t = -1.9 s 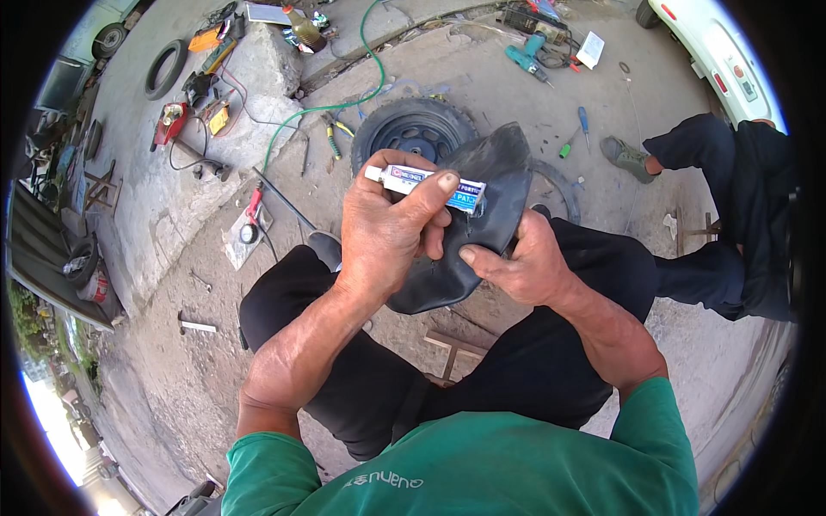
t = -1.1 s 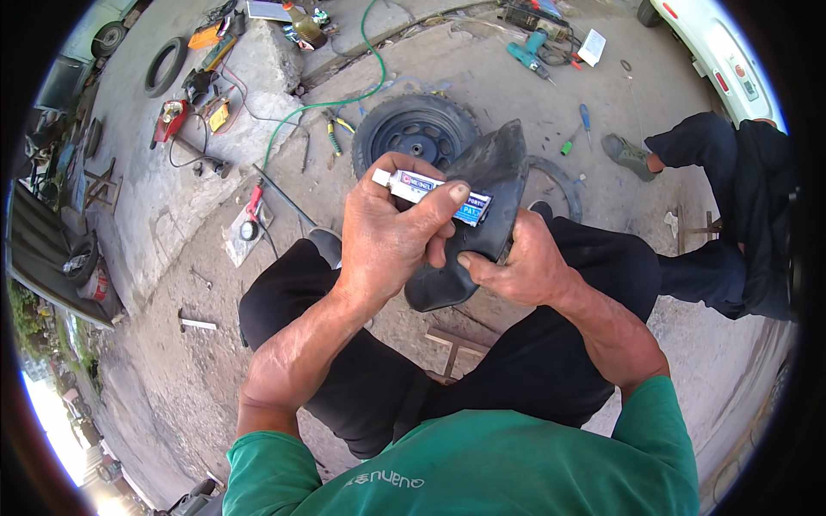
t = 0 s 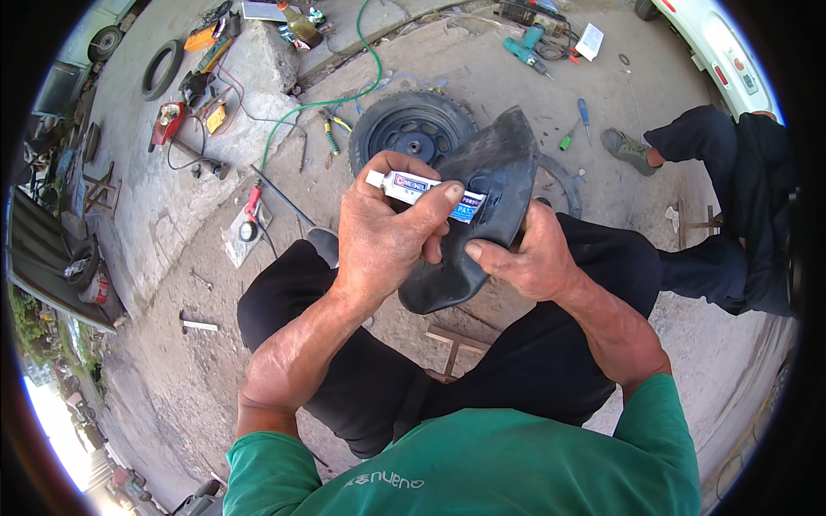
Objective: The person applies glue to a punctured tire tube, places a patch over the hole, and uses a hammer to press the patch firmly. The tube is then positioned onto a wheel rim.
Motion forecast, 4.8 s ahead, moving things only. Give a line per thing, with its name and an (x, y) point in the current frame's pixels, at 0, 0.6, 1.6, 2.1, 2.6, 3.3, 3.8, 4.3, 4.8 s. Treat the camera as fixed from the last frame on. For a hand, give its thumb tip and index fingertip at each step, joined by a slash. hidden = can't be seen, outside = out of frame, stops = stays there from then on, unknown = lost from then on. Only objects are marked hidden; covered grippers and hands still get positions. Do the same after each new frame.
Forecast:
white and blue glue tube: (429, 193) (409, 181) (420, 185) (426, 187) (425, 194) (423, 190) (435, 203) (422, 187) (415, 181)
left hand: (452, 185)/(431, 182) (433, 166)/(416, 170) (442, 171)/(426, 176) (447, 175)/(431, 180) (449, 181)/(433, 186) (451, 188)/(434, 185) (461, 193)/(442, 191) (447, 176)/(431, 181) (442, 167)/(423, 173)
right hand: (474, 249)/(467, 209) (472, 257)/(463, 216) (467, 269)/(454, 225) (468, 264)/(456, 221) (473, 256)/(463, 209) (471, 256)/(459, 211) (469, 258)/(460, 209) (468, 266)/(457, 223) (466, 269)/(451, 226)

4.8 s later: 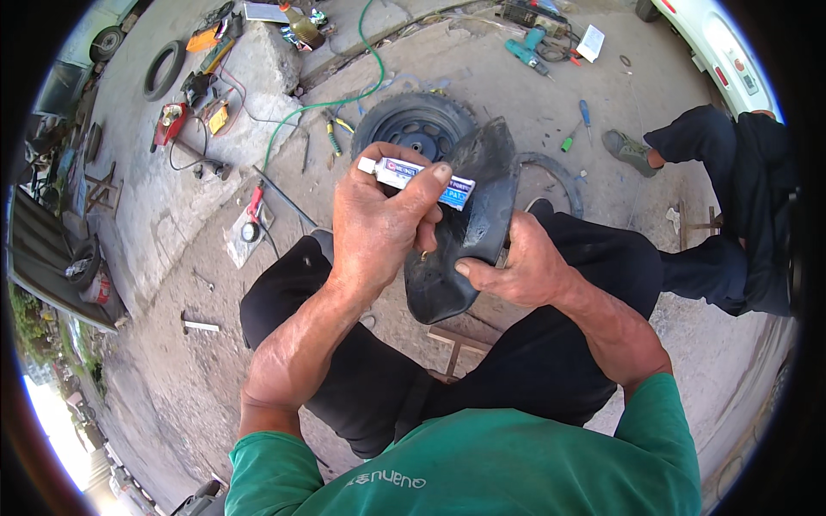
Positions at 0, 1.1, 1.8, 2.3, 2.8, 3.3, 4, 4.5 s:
white and blue glue tube: (418, 181) (440, 197) (441, 197) (430, 192) (413, 180) (440, 198) (447, 204) (411, 175)
black rubber inner tube: (469, 223) (478, 228) (481, 229) (478, 224) (476, 215) (481, 217) (485, 214) (471, 215)
left hand: (445, 167)/(426, 173) (464, 184)/(448, 187) (463, 185)/(446, 182) (454, 184)/(437, 182) (433, 168)/(422, 168) (465, 192)/(446, 184) (477, 201)/(455, 193) (435, 165)/(421, 166)
right hand: (469, 269)/(453, 226) (466, 265)/(454, 221) (467, 261)/(457, 215) (476, 256)/(467, 209) (479, 250)/(468, 200) (480, 249)/(474, 206) (478, 255)/(469, 212) (476, 260)/(467, 208)

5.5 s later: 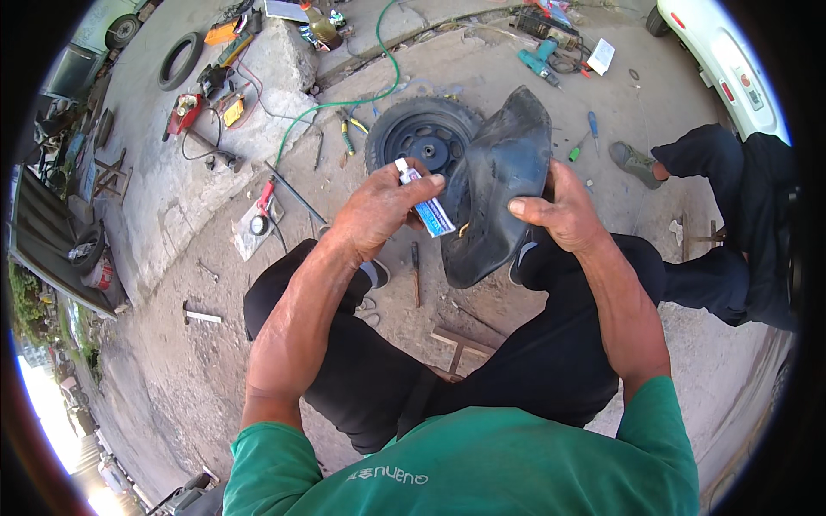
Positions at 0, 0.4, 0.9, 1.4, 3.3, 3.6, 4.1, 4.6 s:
white and blue glue tube: (425, 201) (448, 205) (439, 189) (501, 258) (368, 167) (427, 203) (396, 182) (404, 167)
black rubber inner tube: (497, 188) (493, 195) (495, 203) (506, 240) (565, 240) (570, 234) (555, 240) (562, 234)
yellow tire tube box: hidden (408, 182) (408, 182) (408, 182) (429, 129) (496, 189) (495, 168) (488, 200)
left hand: (440, 176)/(433, 189) (470, 185)/(470, 192) (468, 188)/(466, 193) (511, 268)/(507, 255) (406, 149)/(396, 143) (468, 211)/(456, 198) (391, 147)/(405, 141) (398, 133)/(414, 128)
right hand: (512, 205)/(501, 168) (516, 209)/(499, 170) (564, 182)/(510, 158) (468, 192)/(441, 197) (534, 123)/(496, 121) (504, 151)/(485, 142) (517, 130)/(496, 129) (493, 166)/(471, 157)

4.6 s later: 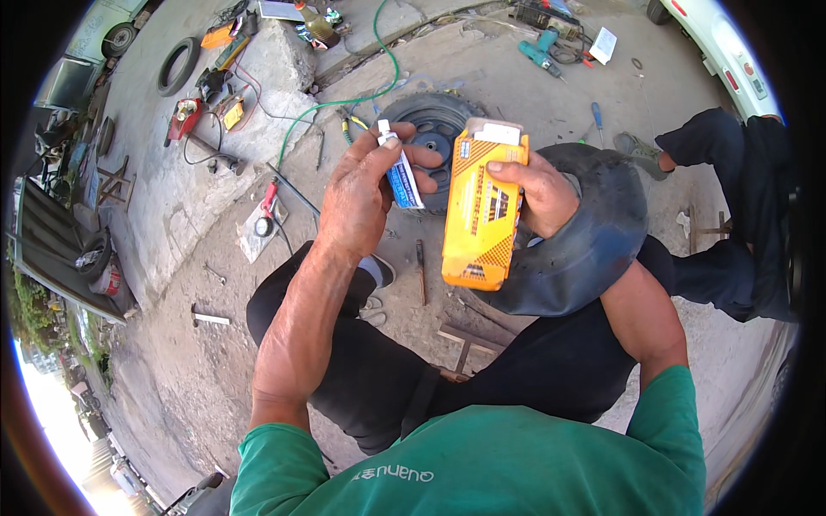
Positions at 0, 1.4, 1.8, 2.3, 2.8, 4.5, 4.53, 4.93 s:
white and blue glue tube: (400, 170) (441, 164) (393, 140) (355, 130) (361, 124) hidden hidden hidden
black rubber inner tube: (565, 235) (563, 253) (558, 250) (564, 263) (554, 256) (560, 264) (560, 264) (555, 261)
yellow tire tube box: (484, 206) (492, 253) (466, 198) (443, 146) (444, 134) (451, 133) stops
left hand: (392, 136)/(409, 129) (457, 170)/(445, 157) (407, 138)/(411, 136) (365, 118)/(368, 117) (369, 118)/(368, 112) (361, 117)/(361, 105) (360, 116)/(362, 107) (358, 117)/(375, 120)
right hand: (493, 166)/(470, 156) (472, 203)/(451, 209) (505, 155)/(459, 175) (508, 162)/(494, 161) (515, 152)/(505, 156) (517, 154)/(517, 139) (517, 155)/(517, 141) (514, 153)/(511, 148)

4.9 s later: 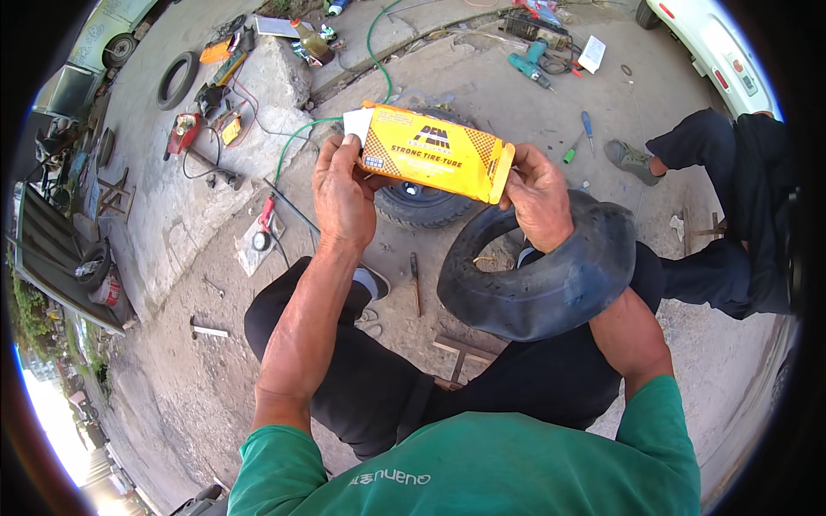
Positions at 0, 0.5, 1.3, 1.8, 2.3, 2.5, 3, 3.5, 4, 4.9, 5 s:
black rubber inner tube: (539, 268) (547, 269) (550, 267) (540, 268) (547, 271) (549, 268) (553, 260) (532, 219) (523, 217) (514, 201) (514, 202)
yellow tire tube box: (432, 154) (436, 156) (448, 165) (437, 170) (433, 168) (448, 165) (475, 147) (482, 146) (481, 155) (489, 159) (490, 159)
black wheel with tire: (423, 169) (423, 169) (423, 169) (423, 169) (423, 169) (423, 169) (423, 169) (416, 152) (423, 128) (432, 99) (432, 99)
left hand: (347, 135)/(364, 137) (353, 142)/(361, 146) (365, 140)/(378, 129) (376, 142)/(372, 124) (379, 144)/(362, 120) (377, 138)/(373, 119) (393, 206)/(392, 211) (397, 216)/(411, 220) (399, 181)/(410, 185) (413, 196)/(403, 193) (413, 194)/(403, 191)
right hand: (497, 165)/(495, 161) (505, 159)/(493, 157) (493, 185)/(487, 162) (491, 186)/(490, 172) (502, 175)/(475, 163) (493, 181)/(473, 166) (524, 159)/(508, 149) (531, 154)/(512, 147) (528, 163)/(512, 154) stops

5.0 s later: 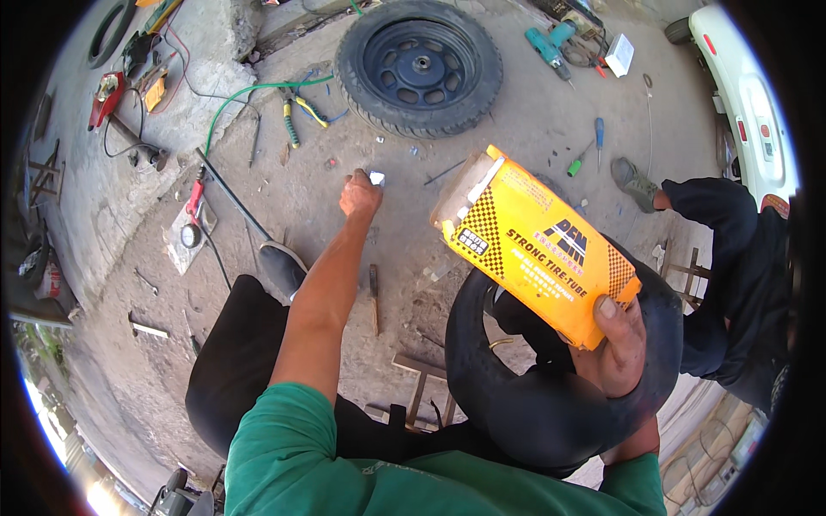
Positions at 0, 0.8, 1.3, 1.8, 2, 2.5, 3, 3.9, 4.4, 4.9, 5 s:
black rubber inner tube: (564, 351) (570, 359) (553, 357) (557, 379) (561, 374) (576, 354) (544, 382) (577, 428) (563, 441) (572, 424) (564, 429)
yellow tire tube box: (537, 246) (512, 264) (462, 268) (384, 145) (389, 113) (393, 93) stops
small foil-backed tire patch: (377, 178) (384, 161) (400, 234) (353, 150) (360, 118) (353, 116) (383, 356) (472, 429) (484, 453) (460, 417) (459, 415)
left hand: (377, 184)/(364, 178) (381, 164)/(384, 163) (390, 228)/(399, 208) (353, 148)/(352, 150) (362, 119)/(360, 120) (348, 114)/(344, 115) (327, 299)/(327, 261) (428, 368)/(426, 343) (420, 386)/(449, 395) (426, 367)/(426, 332) (424, 362)/(425, 329)
right hand: (606, 300)/(581, 249) (555, 296)/(537, 263) (500, 285)/(491, 253) (463, 371)/(448, 340) (469, 375)/(453, 346) (460, 350)/(446, 319) (400, 382)/(396, 338) (479, 376)/(469, 351) (500, 375)/(471, 352) (509, 351)/(481, 327) (507, 350)/(482, 332)

